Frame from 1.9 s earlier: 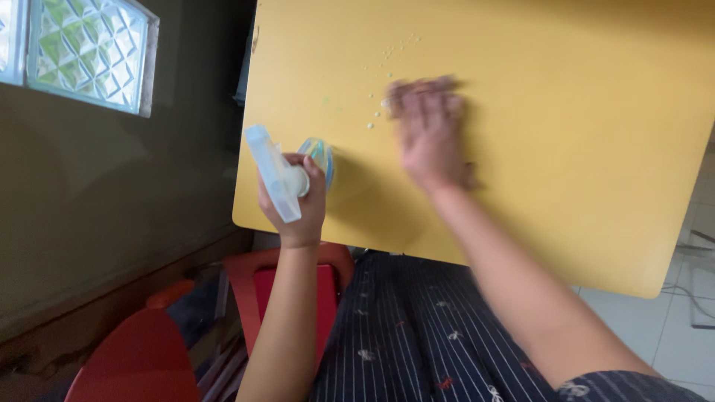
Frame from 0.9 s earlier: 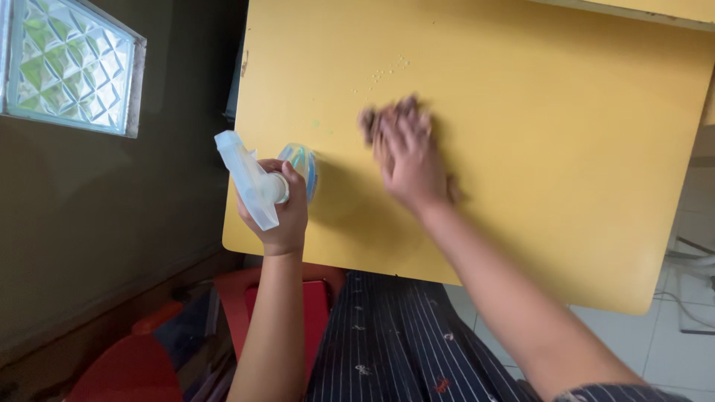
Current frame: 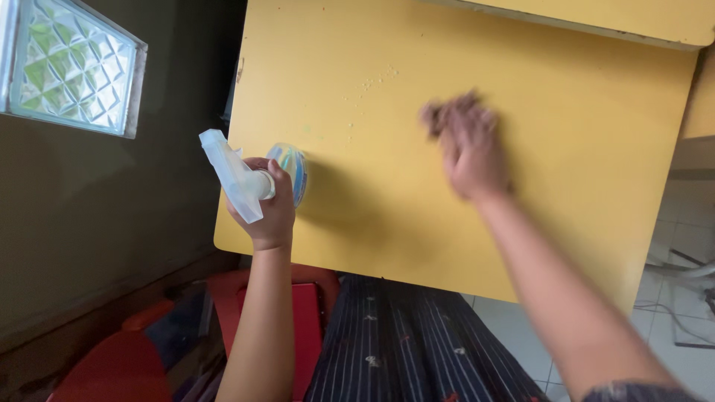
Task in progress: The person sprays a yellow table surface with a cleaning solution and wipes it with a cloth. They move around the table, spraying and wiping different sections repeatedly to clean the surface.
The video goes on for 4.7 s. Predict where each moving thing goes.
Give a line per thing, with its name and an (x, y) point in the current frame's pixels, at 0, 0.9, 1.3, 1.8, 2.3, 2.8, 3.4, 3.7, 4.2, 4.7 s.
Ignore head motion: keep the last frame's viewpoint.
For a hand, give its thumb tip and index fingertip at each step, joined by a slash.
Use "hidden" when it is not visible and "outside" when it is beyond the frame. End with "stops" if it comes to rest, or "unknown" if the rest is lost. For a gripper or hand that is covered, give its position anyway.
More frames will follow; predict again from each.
clear spray bottle with blue label: (266, 179) (263, 174) (234, 177) (222, 178) (198, 173) (198, 162) (146, 170) (150, 179) (147, 226) (179, 227)
brown cloth: (463, 127) (402, 48) (339, 203) (323, 28) (302, 179) (274, 89) (248, 139) (276, 209) (224, 128) (284, 266)
left hand: (275, 162)/(266, 165) (276, 158)/(259, 163) (245, 164)/(233, 167) (230, 160)/(212, 163) (205, 157)/(193, 166) (205, 147)/(193, 153) (152, 151)/(141, 164) (163, 160)/(146, 172) (164, 209)/(147, 222) (190, 224)/(170, 226)
right hand: (446, 135)/(452, 108) (388, 63)/(392, 25) (336, 226)/(318, 191) (318, 51)/(311, 12) (306, 205)/(280, 176) (281, 115)/(258, 77) (251, 164)/(224, 133) (288, 224)/(251, 207) (226, 152)/(206, 121) (294, 285)/(259, 273)

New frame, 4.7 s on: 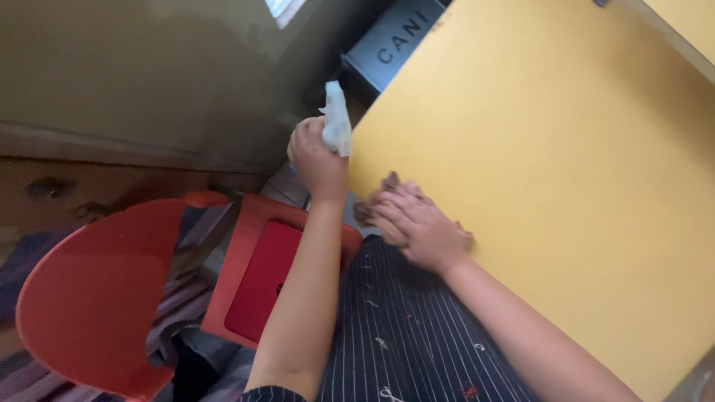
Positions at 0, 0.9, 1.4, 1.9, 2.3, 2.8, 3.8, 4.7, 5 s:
clear spray bottle with blue label: (333, 127) (356, 85) (384, 56) (377, 57) (392, 49) outside outside outside outside
brown cloth: (399, 212) (415, 159) (442, 36) (421, 131) (426, 113) outside outside outside outside
left hand: (342, 130)/(328, 121) (368, 85)/(352, 97) (391, 65)/(375, 67) (391, 56)/(373, 65) (404, 52)/(385, 60) outside outside outside outside
right hand: (395, 234)/(377, 206) (409, 178)/(403, 147) (433, 59)/(436, 20) (402, 154)/(408, 121) (416, 138)/(410, 99) outside outside outside outside

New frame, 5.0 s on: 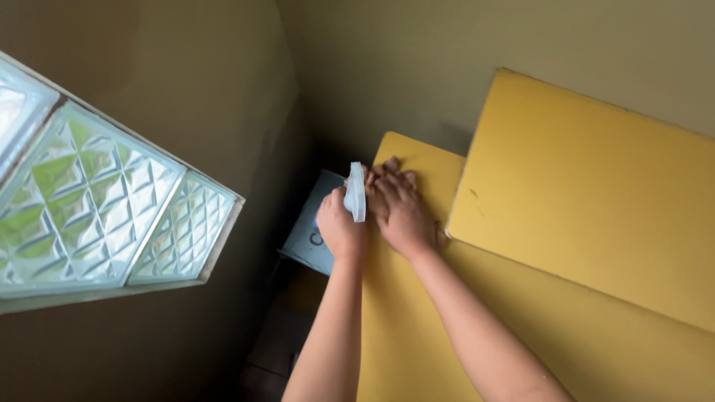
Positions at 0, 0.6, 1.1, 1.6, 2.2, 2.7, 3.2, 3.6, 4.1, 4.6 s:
clear spray bottle with blue label: (354, 199) (362, 303) outside outside outside outside outside outside outside outside
brown cloth: (392, 190) (579, 301) outside outside outside outside outside outside outside outside
left hand: (354, 200)/(346, 190) (404, 307)/(410, 297) outside/(503, 396) outside outside outside outside outside outside outside
right hand: (377, 204)/(379, 176) (561, 311)/(578, 282) outside outside/(694, 397) outside outside outside outside outside outside

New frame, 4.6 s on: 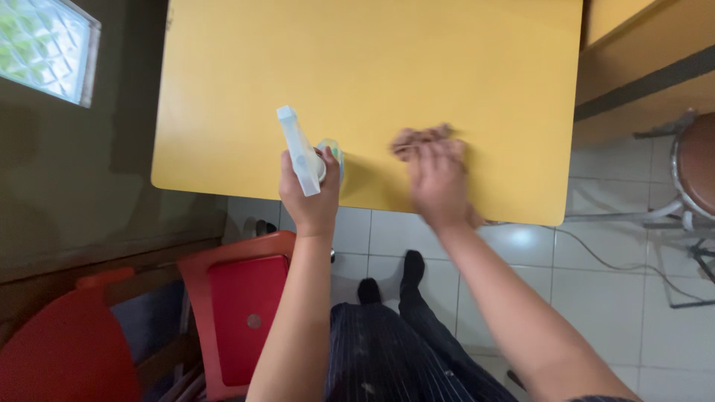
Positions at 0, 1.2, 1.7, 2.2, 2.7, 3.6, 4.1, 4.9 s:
clear spray bottle with blue label: (315, 162) (352, 159) (437, 234) (528, 276) (483, 273) (366, 245) (354, 228) (356, 226)
brown cloth: (429, 155) (507, 110) (641, 232) (657, 245) (644, 228) (542, 179) (460, 189) (500, 165)
left hand: (329, 151)/(314, 158) (363, 144)/(348, 149) (453, 185)/(429, 183) (564, 222)/(547, 216) (513, 228)/(498, 226) (373, 202)/(360, 204) (345, 177)/(334, 180) (345, 177)/(334, 181)
right hand: (413, 159)/(421, 143) (504, 104)/(496, 105) (655, 218)/(661, 200) (675, 232)/(682, 213) (655, 215)/(671, 197) (512, 188)/(547, 159) (452, 201)/(450, 177) (487, 176)/(497, 150)

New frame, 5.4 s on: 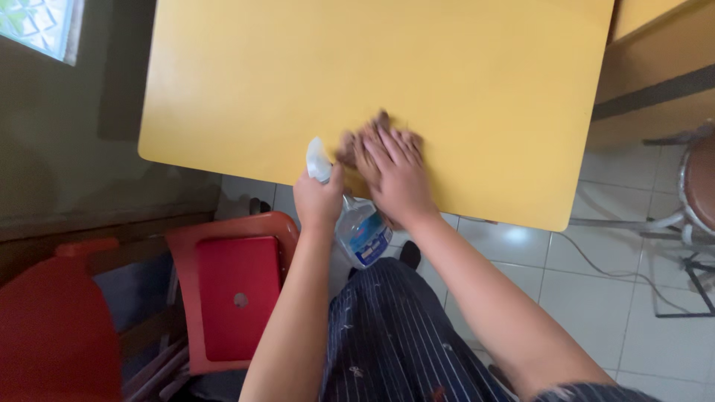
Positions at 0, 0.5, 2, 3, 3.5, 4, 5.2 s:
clear spray bottle with blue label: (353, 214) (299, 204) (314, 201) (484, 154) (513, 109) (511, 47) (538, 24)
brown cloth: (378, 153) (441, 117) (458, 134) (524, 97) (555, 60) outside outside
left hand: (340, 162)/(332, 167) (283, 153)/(273, 154) (291, 148)/(281, 161) (483, 70)/(456, 87) (522, 16)/(490, 30) outside outside
right hand: (371, 172)/(368, 138) (423, 117)/(434, 91) (449, 150)/(460, 118) (521, 115)/(518, 74) (547, 87)/(544, 43) outside outside

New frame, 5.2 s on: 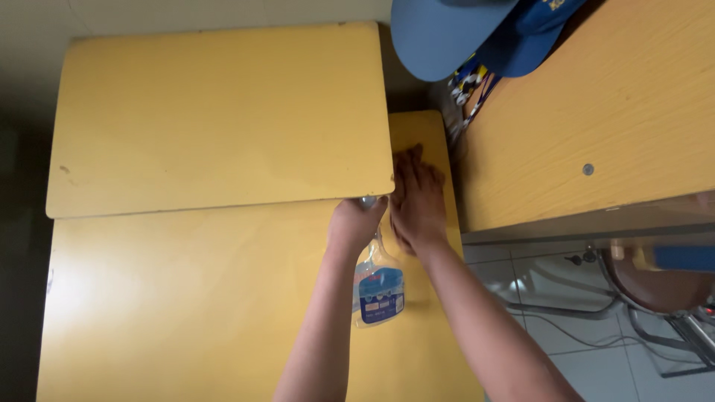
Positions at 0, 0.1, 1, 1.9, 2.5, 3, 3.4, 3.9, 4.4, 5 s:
clear spray bottle with blue label: (377, 270) (379, 270) (376, 277) (330, 362) (192, 362) (172, 346) (183, 345) (203, 357) (252, 399) outside
brown cloth: (411, 184) (414, 158) (409, 134) (355, 285) (283, 217) (256, 261) (307, 228) (258, 296) (369, 341) (416, 333)
left hand: (385, 199)/(368, 198) (387, 197)/(371, 196) (376, 199)/(366, 204) (308, 290)/(299, 297) (177, 292)/(179, 292) (167, 279)/(165, 274) (179, 278)/(179, 272) (206, 289)/(200, 278) (260, 334)/(253, 325) outside
right hand: (392, 186)/(401, 156) (396, 162)/(404, 129) (383, 136)/(405, 104) (356, 296)/(340, 275) (260, 217)/(260, 186) (249, 273)/(240, 247) (293, 236)/(304, 206) (254, 312)/(237, 290) (354, 353)/(360, 321) (409, 349)/(409, 319)

